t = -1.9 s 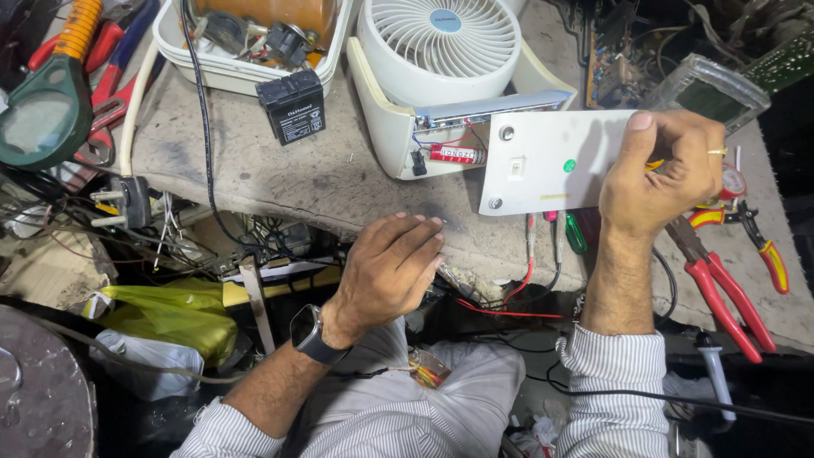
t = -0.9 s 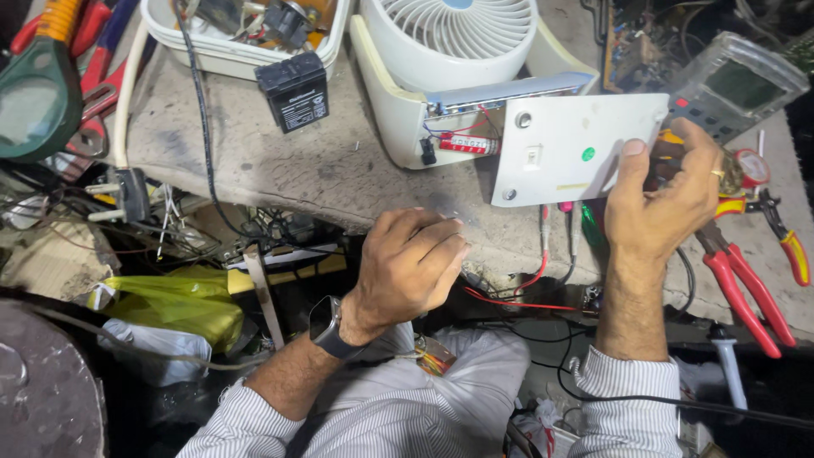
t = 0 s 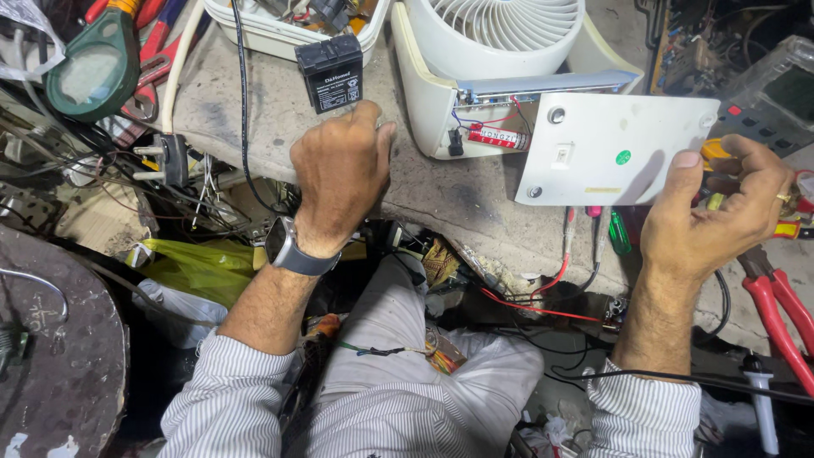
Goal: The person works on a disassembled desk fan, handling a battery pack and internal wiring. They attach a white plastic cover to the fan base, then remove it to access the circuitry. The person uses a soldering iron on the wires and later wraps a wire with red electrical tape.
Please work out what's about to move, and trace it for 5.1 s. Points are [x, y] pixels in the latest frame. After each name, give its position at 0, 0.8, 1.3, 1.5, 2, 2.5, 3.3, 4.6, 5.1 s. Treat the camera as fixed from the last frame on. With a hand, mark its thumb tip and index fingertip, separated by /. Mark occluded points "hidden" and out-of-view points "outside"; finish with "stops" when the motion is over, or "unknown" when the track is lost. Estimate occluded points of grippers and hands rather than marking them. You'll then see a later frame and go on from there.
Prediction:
white plastic cover: [613, 149] [612, 149] [613, 149] [610, 148] [613, 142] [603, 118] [597, 100] [611, 178] [606, 176]
left hand: [392, 126]/[372, 124] [460, 151]/[443, 62] [447, 166]/[432, 125] [502, 219]/[493, 169] [508, 203]/[512, 147] [521, 140]/[526, 114] [497, 120]/[499, 97] [462, 188]/[499, 130] [470, 188]/[492, 134]
right hand: [688, 176]/[720, 158] [634, 177]/[701, 145] [671, 159]/[718, 147] [684, 160]/[715, 147] [683, 160]/[707, 136] [627, 202]/[665, 186] [588, 258]/[620, 216] [658, 191]/[714, 162] [613, 206]/[726, 148]

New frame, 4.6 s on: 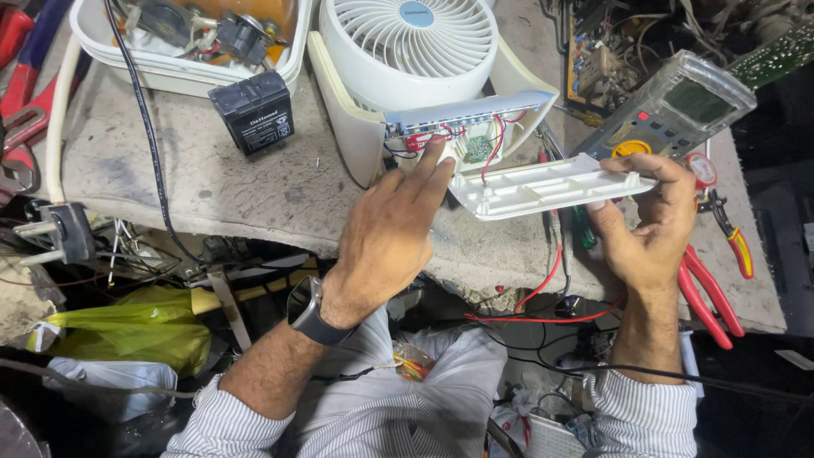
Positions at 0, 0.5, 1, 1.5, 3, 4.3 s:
white plastic cover: [549, 187] [547, 188] [546, 191] [538, 200] [560, 208] [498, 201]
red cylindrical battery: [427, 140] [427, 140] [427, 140] [427, 140] [427, 140] [446, 132]
left hand: [416, 219]/[445, 160] [423, 217]/[438, 162] [433, 205]/[442, 167] [438, 176]/[439, 171] [430, 142]/[426, 144] [424, 149]/[396, 71]
right hand: [592, 197]/[635, 169] [557, 217]/[646, 160] [552, 225]/[637, 168] [558, 230]/[621, 178] [678, 293]/[631, 203] [465, 138]/[465, 145]

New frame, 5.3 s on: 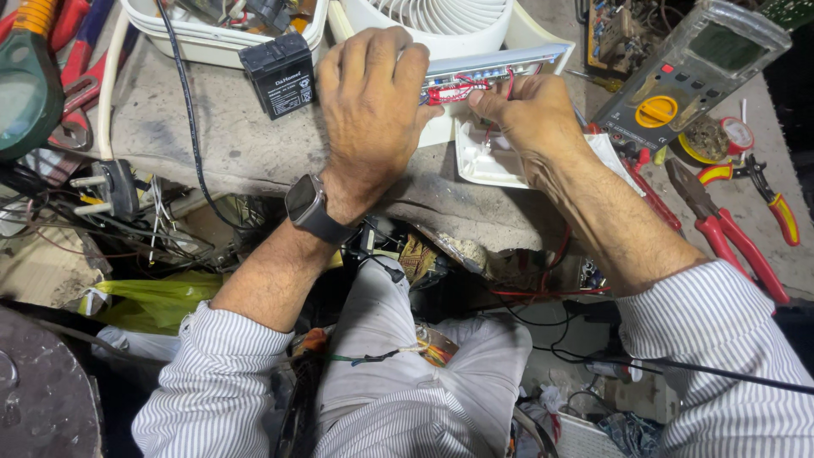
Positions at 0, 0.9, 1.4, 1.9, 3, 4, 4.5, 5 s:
red electrical tape roll: [735, 135] [735, 135] [735, 135] [735, 135] [752, 132] [647, 268] [625, 280] [593, 323]
red cylindrical battery: [458, 92] [456, 95] [449, 98] [454, 116] stops
left hand: [440, 108]/[421, 52] [445, 117]/[419, 50] [451, 113]/[423, 37] [441, 124]/[426, 50] [442, 264]/[428, 254] [631, 299]/[626, 267] [611, 306]/[597, 289] [570, 352]/[552, 331]
right hand: [472, 96]/[473, 101] [480, 105]/[481, 106] [474, 101]/[499, 110] [554, 144]/[584, 118] [746, 145]/[754, 130] [668, 308]/[656, 280] [628, 322]/[632, 302] [586, 336]/[602, 316]

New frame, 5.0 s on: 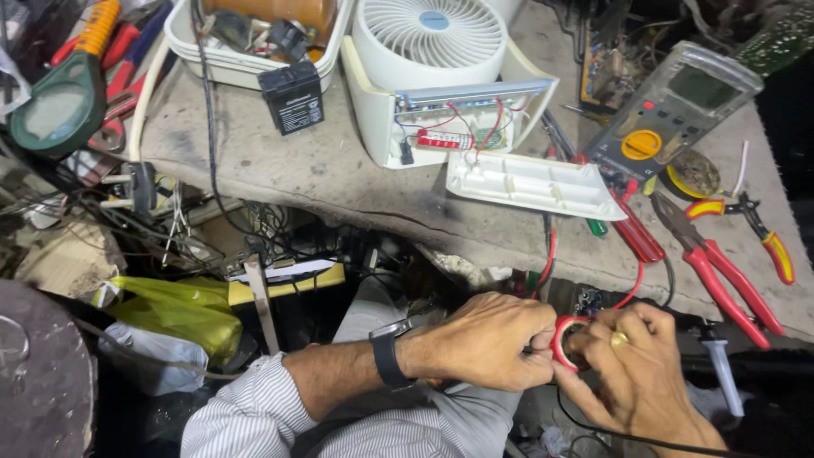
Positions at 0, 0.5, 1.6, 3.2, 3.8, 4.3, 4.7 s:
red electrical tape roll: [571, 343] [589, 339] [524, 321] [529, 269] [526, 279] [517, 339] [523, 387]
left hand: [544, 369]/[528, 347] [581, 380]/[595, 310] [490, 287]/[490, 240] unknown
right hand: [566, 358]/[581, 337] [613, 363]/[632, 345] [507, 345]/[536, 335] [510, 294]/[540, 284] [506, 304]/[529, 292] [499, 371]/[504, 342] [485, 381]/[480, 361]

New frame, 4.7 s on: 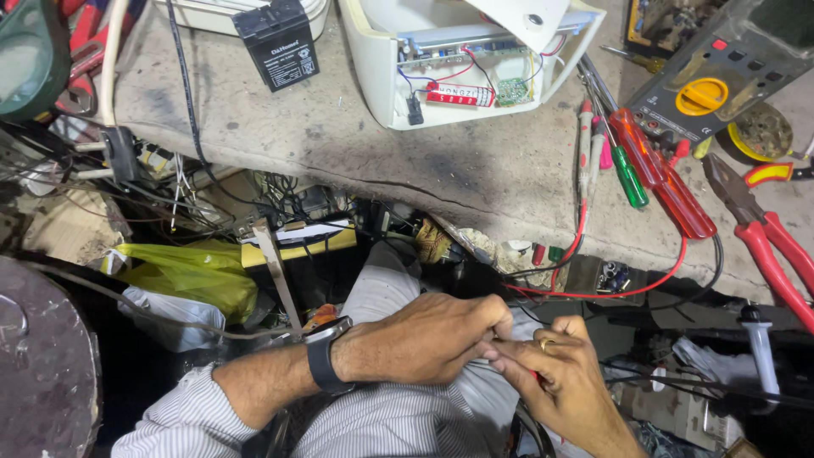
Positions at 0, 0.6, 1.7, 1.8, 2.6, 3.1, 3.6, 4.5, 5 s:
red electrical tape roll: [539, 377] hidden [508, 376] [508, 374] [501, 324] [488, 315] [484, 298] [491, 265] [495, 277]
strip of red tape: hidden hidden hidden hidden hidden hidden hidden [447, 199] [457, 259]
left hand: [491, 353]/[493, 328] [471, 441]/[466, 431] [448, 232]/[446, 248] [447, 230]/[447, 241] [485, 313]/[492, 299] [485, 300]/[483, 294] [472, 282]/[470, 264] [472, 232]/[443, 170] [469, 266]/[430, 246]
right hand: [498, 364]/[493, 344] [547, 423]/[564, 431] [496, 379]/[495, 372] [497, 379]/[495, 371] [483, 327]/[487, 312] [489, 325]/[483, 309] [473, 305]/[482, 270] [484, 289]/[531, 229] [476, 298]/[514, 242]

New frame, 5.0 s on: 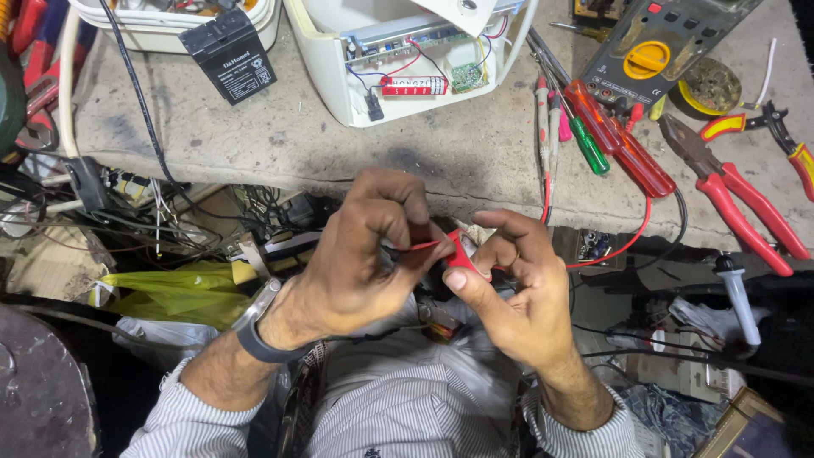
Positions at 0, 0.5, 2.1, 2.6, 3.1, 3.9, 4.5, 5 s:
red electrical tape roll: [466, 256] [470, 275] hidden [611, 175] stops
small white glue bottle: hidden hidden hidden hidden [275, 138] [543, 226] [557, 229] [531, 245]
strip of red tape: [426, 243] [407, 255] hidden hidden [129, 49] hidden hidden [529, 215]
left hand: [437, 248]/[393, 231] [415, 249]/[411, 194] unknown
right hand: [451, 279]/[480, 220] [443, 270]/[450, 246] [613, 229]/[609, 224] [592, 209]/[595, 190] [463, 250]/[479, 183] [542, 236]/[526, 213] [539, 237]/[565, 209] [517, 250]/[550, 227]

